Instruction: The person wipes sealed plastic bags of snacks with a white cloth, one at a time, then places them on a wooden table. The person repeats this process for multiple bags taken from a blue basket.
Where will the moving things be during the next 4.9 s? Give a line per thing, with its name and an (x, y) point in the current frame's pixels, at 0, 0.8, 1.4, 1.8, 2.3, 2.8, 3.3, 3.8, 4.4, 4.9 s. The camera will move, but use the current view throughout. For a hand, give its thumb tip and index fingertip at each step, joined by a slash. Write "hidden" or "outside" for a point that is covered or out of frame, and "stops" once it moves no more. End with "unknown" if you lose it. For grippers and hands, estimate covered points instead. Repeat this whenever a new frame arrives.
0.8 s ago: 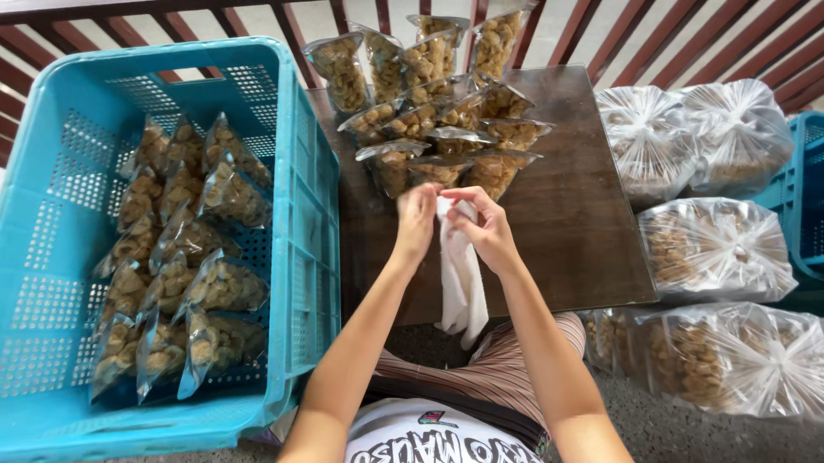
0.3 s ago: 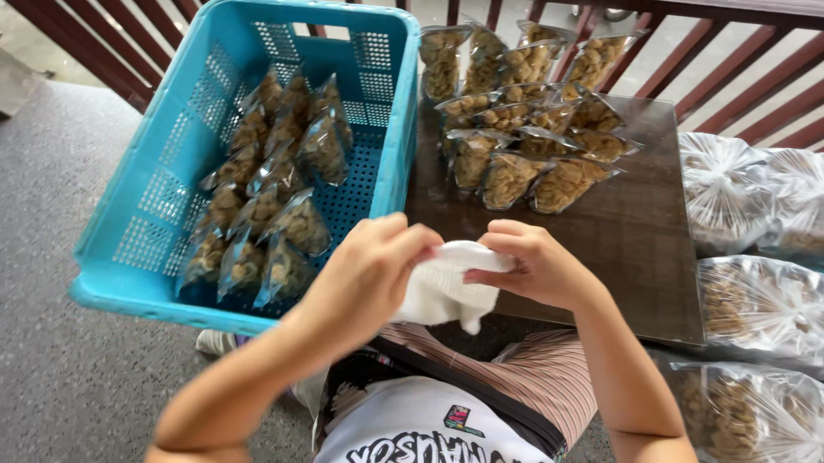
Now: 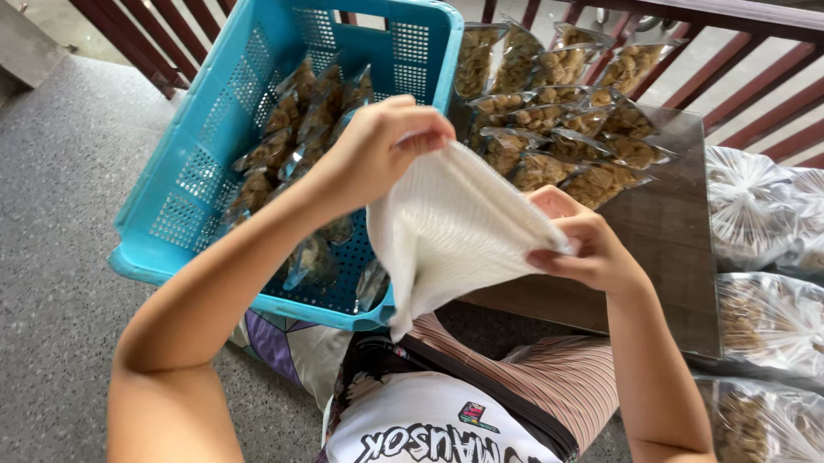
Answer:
white cloth: (451, 229) (452, 182) (508, 179) (545, 274) (621, 364) (640, 348) (590, 286) (619, 258) (628, 287) (636, 264)
clear resealable snack bag: (335, 226) (347, 193) (346, 78) (422, 280) (536, 350) (519, 354) (511, 356) (531, 321) (507, 306) (496, 292)
left hand: (447, 141)/(452, 140) (323, 165)/(326, 162) (281, 4)/(273, 0) (431, 218)/(421, 190) (615, 283)/(612, 280) (565, 279)/(556, 286) (557, 276)/(555, 275) (564, 231)/(564, 250) (560, 227)/(558, 238) (565, 225)/(573, 213)
right hand: (531, 267)/(525, 248) (480, 125)/(455, 111) (539, 139)/(518, 118) (573, 270)/(556, 240) (613, 339)/(613, 317) (618, 338)/(629, 315) (563, 297)/(577, 258) (578, 270)/(582, 226) (588, 285)/(602, 238) (580, 269)/(604, 214)

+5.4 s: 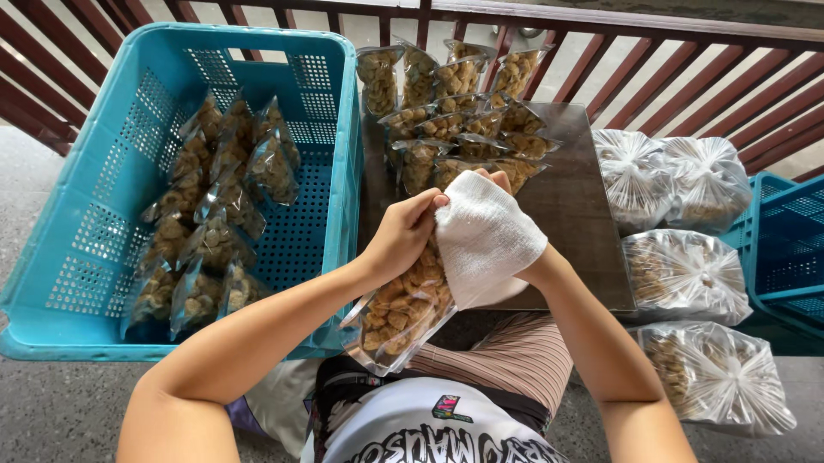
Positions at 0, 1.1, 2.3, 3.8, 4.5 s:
white cloth: (484, 238) (468, 266) (430, 269) (486, 276) (477, 283)
clear resealable snack bag: (406, 298) (417, 240) (400, 157) (444, 240) (455, 217)
left hand: (439, 211)/(446, 208) (354, 154)/(373, 175) (389, 164)/(383, 133) (460, 216)/(473, 181) (438, 256)/(443, 210)
right hand: (456, 256)/(459, 201) (460, 222)/(433, 202) (416, 227)/(416, 199) (480, 251)/(479, 230) (469, 234)/(470, 221)

